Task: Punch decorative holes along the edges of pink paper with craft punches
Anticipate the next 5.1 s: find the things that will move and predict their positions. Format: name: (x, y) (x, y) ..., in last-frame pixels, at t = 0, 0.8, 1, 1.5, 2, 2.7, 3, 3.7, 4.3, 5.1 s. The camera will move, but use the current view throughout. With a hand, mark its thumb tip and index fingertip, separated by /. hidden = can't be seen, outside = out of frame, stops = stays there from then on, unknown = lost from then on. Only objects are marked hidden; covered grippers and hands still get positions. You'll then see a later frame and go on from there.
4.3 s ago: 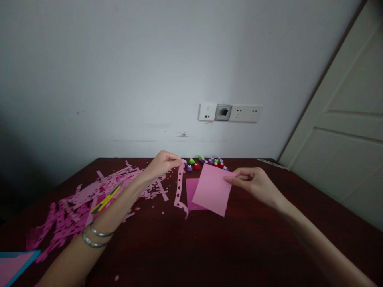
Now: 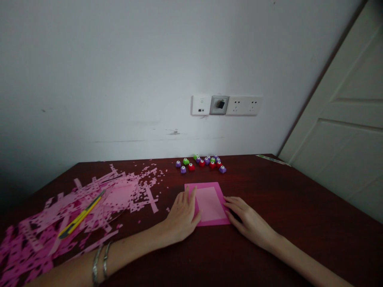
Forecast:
purple craft punch: (183, 170) (183, 170) (183, 170) (183, 170) (183, 170) (183, 170) (183, 170) (183, 169) (194, 175) (198, 184)
left hand: (199, 212)/(196, 189) (182, 184)/(189, 176) (189, 191)/(194, 191) (190, 206)/(195, 207) (190, 197)/(196, 201) (181, 172)/(181, 170) (181, 171)/(182, 170) (183, 172)/(182, 172) (194, 180)/(193, 177) (197, 188)/(196, 183)
right hand: (228, 214)/(220, 205) (226, 225)/(219, 204) (226, 216)/(218, 203) (221, 218)/(212, 206) (220, 200)/(213, 196) (190, 171)/(189, 170) (186, 171)/(185, 168) (185, 172)/(183, 172) (197, 178)/(194, 176) (202, 186)/(198, 181)

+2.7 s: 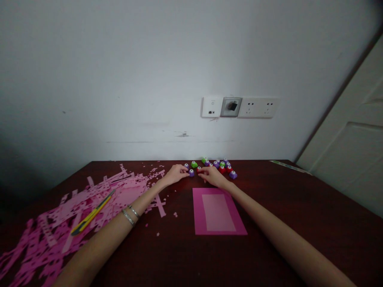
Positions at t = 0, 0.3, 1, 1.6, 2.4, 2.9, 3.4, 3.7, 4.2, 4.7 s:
purple craft punch: (191, 172) (192, 173) (192, 172) (203, 179) (207, 189) stops
left hand: (189, 175)/(189, 173) (189, 174)/(190, 173) (191, 175)/(190, 175) (203, 184)/(201, 181) (206, 193)/(205, 188) (204, 196)/(203, 196) (203, 195)/(202, 195) stops
right hand: (199, 175)/(197, 174) (195, 174)/(193, 171) (193, 175)/(191, 175) (206, 182)/(203, 180) (212, 191)/(207, 186) (220, 195)/(218, 196) stops

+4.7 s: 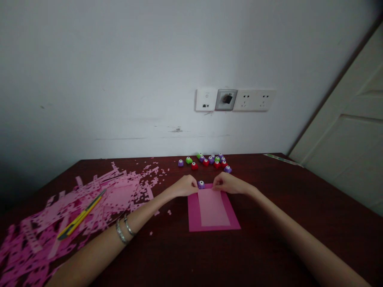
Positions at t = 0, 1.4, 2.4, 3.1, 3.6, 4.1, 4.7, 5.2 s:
left hand: (197, 190)/(197, 194) (194, 183)/(199, 183) (194, 183)/(201, 183) (202, 170)/(194, 179) (207, 180)/(197, 186) (205, 177)/(196, 184) (205, 181)/(197, 187) (205, 184)/(196, 187)
right hand: (215, 188)/(215, 192) (213, 187)/(214, 191) (213, 184)/(214, 188) (199, 177)/(211, 187) (199, 184)/(209, 188) (199, 183)/(209, 188) (200, 186)/(209, 188) (198, 189)/(209, 187)

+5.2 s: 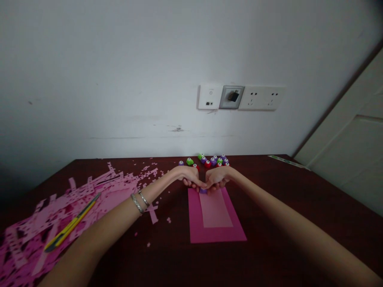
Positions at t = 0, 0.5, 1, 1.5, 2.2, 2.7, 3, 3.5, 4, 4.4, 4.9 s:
purple craft punch: (203, 191) (204, 190) (203, 189) (205, 186) (267, 195) stops
red craft punch: (196, 167) (196, 167) (196, 167) (196, 167) (196, 167) (196, 167) (196, 167) (196, 168) (196, 168) (204, 174) (206, 188)
left hand: (208, 190)/(197, 191) (208, 186)/(197, 187) (210, 235)/(210, 214) (207, 240)/(209, 217) (205, 245)/(210, 219) (185, 176)/(188, 174) (191, 168)/(193, 170) (191, 168)/(195, 169) (192, 169)/(194, 170) (200, 176)/(204, 171) (204, 192)/(205, 188)
right hand: (200, 194)/(212, 192) (202, 188)/(213, 191) (208, 190)/(205, 183) (208, 190)/(204, 185) (269, 200)/(263, 194) (253, 181)/(251, 182) (206, 172)/(206, 174) (195, 170)/(201, 170) (196, 171)/(200, 172) (206, 178)/(207, 178) (211, 192)/(208, 190)

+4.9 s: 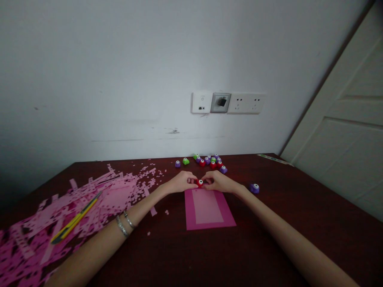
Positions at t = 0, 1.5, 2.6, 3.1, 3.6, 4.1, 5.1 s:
left hand: (198, 187)/(199, 184) (196, 196)/(193, 192) (192, 191)/(192, 194) (191, 190)/(191, 193) (191, 190)/(191, 192) (191, 189)/(191, 192) (192, 186)/(190, 189)

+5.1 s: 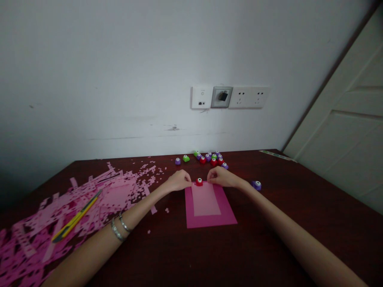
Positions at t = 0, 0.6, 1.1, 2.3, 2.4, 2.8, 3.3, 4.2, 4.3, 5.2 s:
left hand: (192, 184)/(190, 186) (193, 183)/(190, 186) (191, 177)/(186, 183) (192, 174)/(189, 178) (193, 178)/(190, 180) (195, 187)/(191, 186) (196, 175)/(192, 180) (202, 172)/(194, 180) (201, 173)/(193, 180) (206, 182)/(194, 185)
right hand: (211, 181)/(208, 184) (211, 180)/(208, 183) (206, 174)/(210, 178) (198, 176)/(201, 183) (198, 176)/(201, 184) (197, 175)/(203, 184) (200, 174)/(209, 181) (196, 182)/(206, 188) (196, 183)/(206, 188) (196, 186)/(206, 187)

